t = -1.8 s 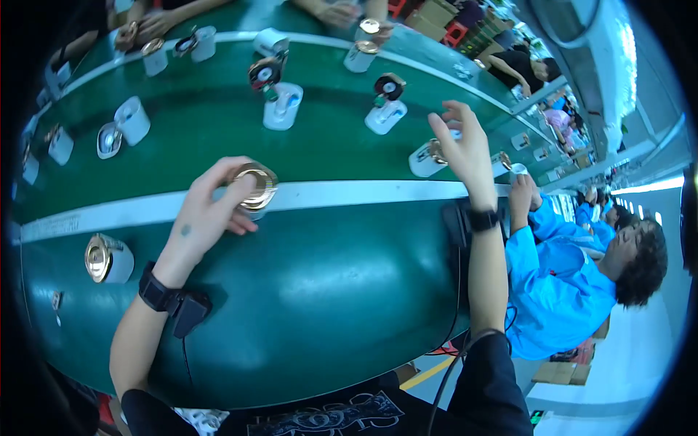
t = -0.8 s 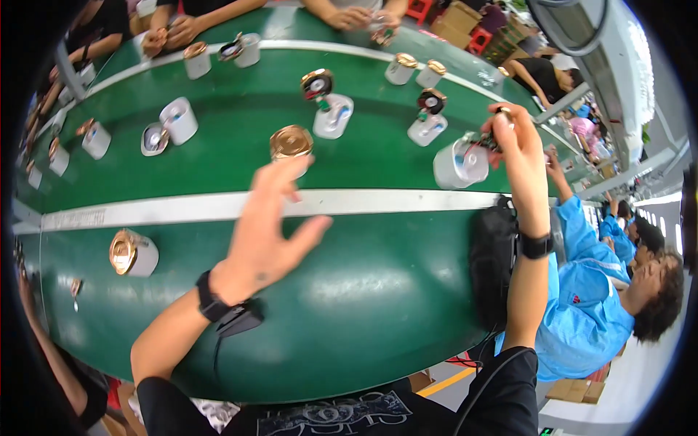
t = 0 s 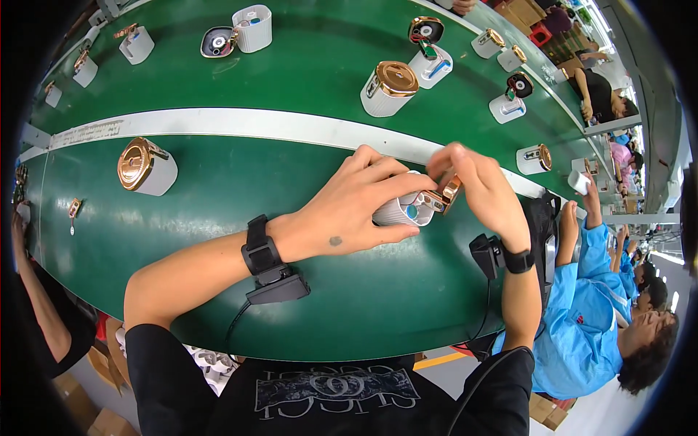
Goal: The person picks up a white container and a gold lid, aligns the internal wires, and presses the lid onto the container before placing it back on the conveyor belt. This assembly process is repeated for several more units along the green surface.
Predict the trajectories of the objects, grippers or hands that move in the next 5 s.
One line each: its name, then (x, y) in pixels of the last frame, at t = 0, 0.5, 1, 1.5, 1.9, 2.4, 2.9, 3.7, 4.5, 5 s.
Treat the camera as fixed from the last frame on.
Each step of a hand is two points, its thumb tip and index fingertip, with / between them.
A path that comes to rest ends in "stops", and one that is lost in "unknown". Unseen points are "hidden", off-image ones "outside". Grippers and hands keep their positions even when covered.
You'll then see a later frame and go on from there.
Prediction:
white container with gold lid: (412, 203) (405, 187) (401, 196) (401, 203) (400, 211) (391, 211) (387, 205) (372, 202) (346, 165) (283, 56)
white container with gold lid: (509, 104) (509, 104) (509, 104) (509, 104) (509, 104) (509, 104) (509, 104) (509, 104) (509, 104) (532, 126)
left hand: (403, 231)/(425, 186) (402, 223)/(403, 155) (396, 228)/(395, 164) (390, 213)/(397, 180) (389, 215)/(392, 195) (389, 241)/(384, 198) (386, 236)/(379, 196) (353, 224)/(362, 193) (337, 167)/(345, 151) (269, 65)/(257, 46)
right hand: (442, 157)/(436, 161) (441, 196)/(440, 155) (424, 201)/(424, 135) (412, 222)/(408, 168) (403, 228)/(408, 193) (403, 213)/(423, 186) (399, 208)/(418, 183) (354, 207)/(371, 176) (372, 177)/(388, 116) (524, 111)/(544, 120)

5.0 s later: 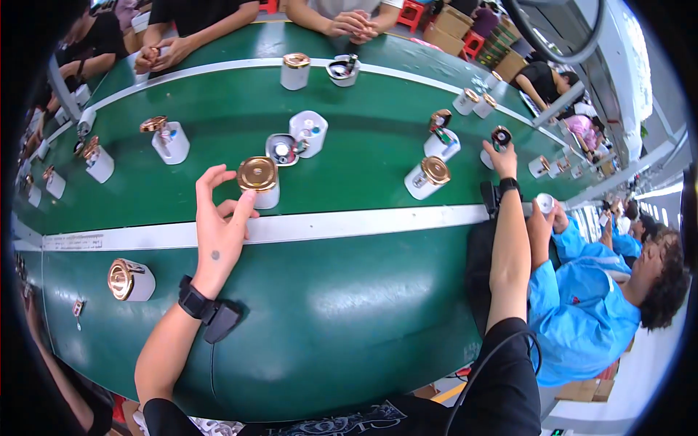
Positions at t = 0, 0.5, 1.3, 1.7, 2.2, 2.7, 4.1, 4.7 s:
white container with gold lid: (258, 181) (443, 193) stops
white container with gold lid: (494, 152) (471, 161) (340, 285) (319, 291) (330, 294) (331, 301) (324, 303) (316, 312)
left hand: (247, 192)/(228, 169) (348, 283)/(344, 229) (339, 314)/(332, 272) (323, 316)/(332, 299) (323, 299)/(339, 280) (337, 322)/(348, 289) (339, 324)/(349, 297) (327, 334)/(326, 313)
right hand: (484, 142)/(504, 142) (465, 155)/(478, 134) (339, 253)/(327, 225) (330, 297)/(321, 261) (326, 296)/(327, 273) (339, 300)/(338, 282) (331, 304)/(335, 288) (324, 318)/(321, 296)

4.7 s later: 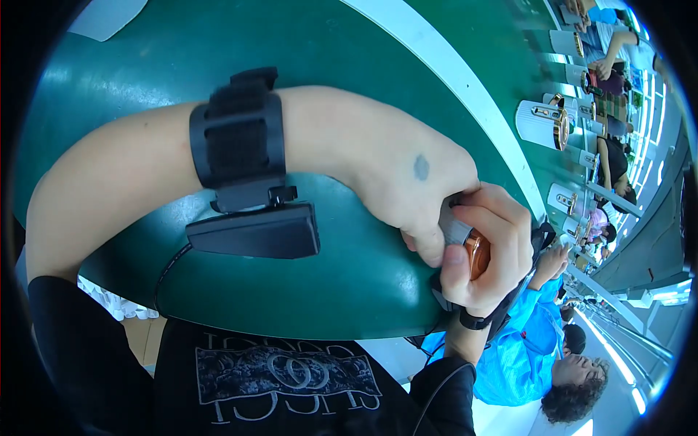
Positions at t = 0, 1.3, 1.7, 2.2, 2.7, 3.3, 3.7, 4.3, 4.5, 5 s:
white container with gold lid: (464, 234) (495, 255) (520, 230) (539, 163) (562, 161) stops
white container with gold lid: (584, 70) (584, 70) (584, 70) (584, 182) (625, 224) (499, 207) (521, 239) (521, 248) (524, 256) (532, 259)
left hand: (435, 262)/(428, 222) (485, 279)/(489, 240) (530, 220)/(502, 208) (531, 157)/(515, 128) (495, 125)/(532, 68) (477, 212)/(521, 168) (482, 237)/(531, 201) (493, 247)/(509, 228) (487, 254)/(498, 235) (490, 269)/(496, 232)
right hand: (444, 238)/(466, 210) (510, 190)/(482, 185) (599, 208)/(599, 199) (556, 167)/(567, 169) (587, 211)/(592, 207) (470, 233)/(493, 207) (499, 263)/(519, 249) (503, 259)/(527, 223) (508, 267)/(528, 231) (515, 247)/(538, 228)

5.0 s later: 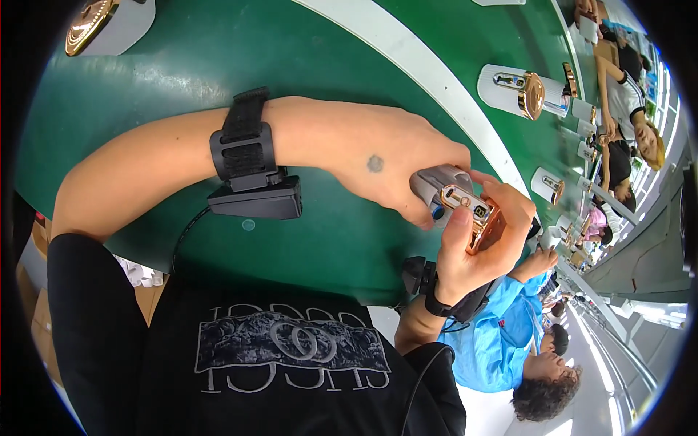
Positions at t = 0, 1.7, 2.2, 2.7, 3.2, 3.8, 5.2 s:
white container with gold lid: (452, 201) (445, 183) (430, 193) (464, 96) (520, 140) stops
white container with gold lid: outside outside outside outside outside (519, 69) (414, 119)
white container with gold lid: (556, 96) (556, 96) (556, 96) (556, 96) (556, 96) (556, 96) (450, 269)
left hand: (427, 226)/(443, 185) (422, 200)/(425, 165) (428, 212)/(437, 180) (466, 106)/(452, 79) (487, 172)/(520, 160) (535, 109)/(544, 70) (400, 255)/(439, 206)
right hand: (459, 200)/(495, 181) (408, 186)/(463, 152) (391, 213)/(438, 165) outside (463, 427)/(460, 428) (559, 183)/(576, 192) (481, 270)/(500, 211)

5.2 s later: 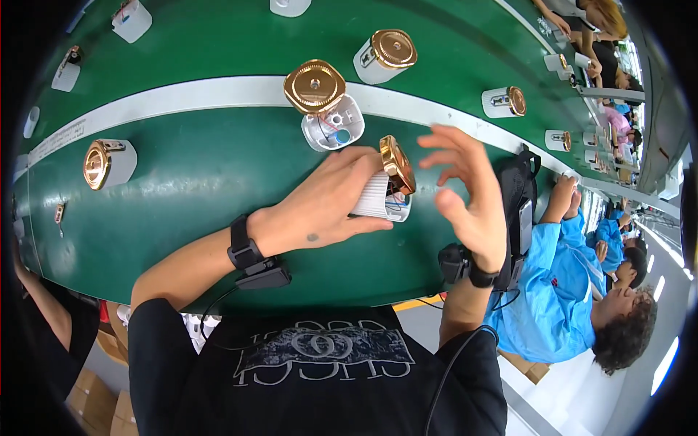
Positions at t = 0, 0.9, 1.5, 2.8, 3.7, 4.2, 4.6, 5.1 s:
white container with gold lid: (384, 194) (399, 196) (407, 195) (401, 195) (408, 192) (373, 201) (376, 169) (379, 171)
left hand: (381, 224)/(388, 162) (385, 216)/(390, 186) (374, 215)/(381, 178) (370, 221)/(384, 181) (384, 217)/(396, 177) (359, 220)/(383, 187) (380, 196)/(383, 167) (385, 162)/(383, 149)
right hand: (434, 186)/(436, 131) (410, 235)/(406, 165) (425, 194)/(415, 141) (383, 193)/(399, 177) (392, 181)/(399, 172) (367, 214)/(369, 194) (360, 199)/(369, 176) (353, 107)/(355, 105)

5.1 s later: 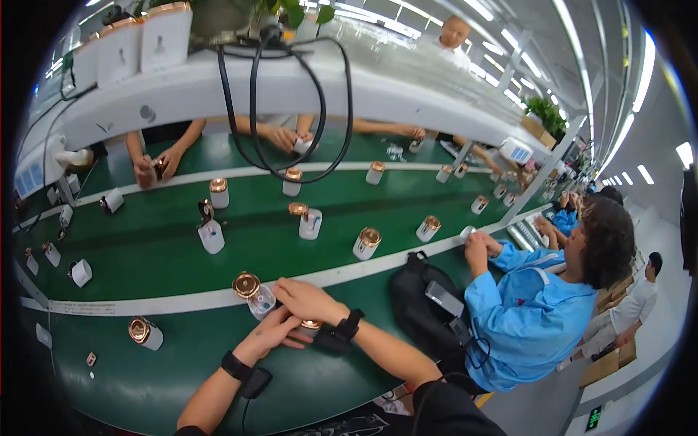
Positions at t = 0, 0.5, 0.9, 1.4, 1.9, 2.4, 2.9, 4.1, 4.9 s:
white container with gold lid: (258, 298) (258, 298) (258, 298) (258, 298) (249, 300) (268, 318) (265, 318) (273, 309) (278, 321)
white container with gold lid: (309, 325) (309, 321) (302, 327) (320, 272) (328, 248) stops
left hand: (303, 315)/(306, 311) (304, 318)/(307, 310) (302, 326)/(303, 309) (292, 342)/(275, 307) (271, 317)/(242, 288) (284, 340)/(274, 308) (282, 337)/(267, 304) (283, 323)/(277, 302) (285, 324)/(288, 307)
right hand: (274, 292)/(278, 292) (286, 291)/(281, 301) (297, 296)/(287, 301) (319, 287)/(329, 257) (331, 279)/(327, 243) (295, 306)/(266, 292) (277, 289)/(273, 301) (289, 288)/(280, 289) (280, 315)/(283, 294)

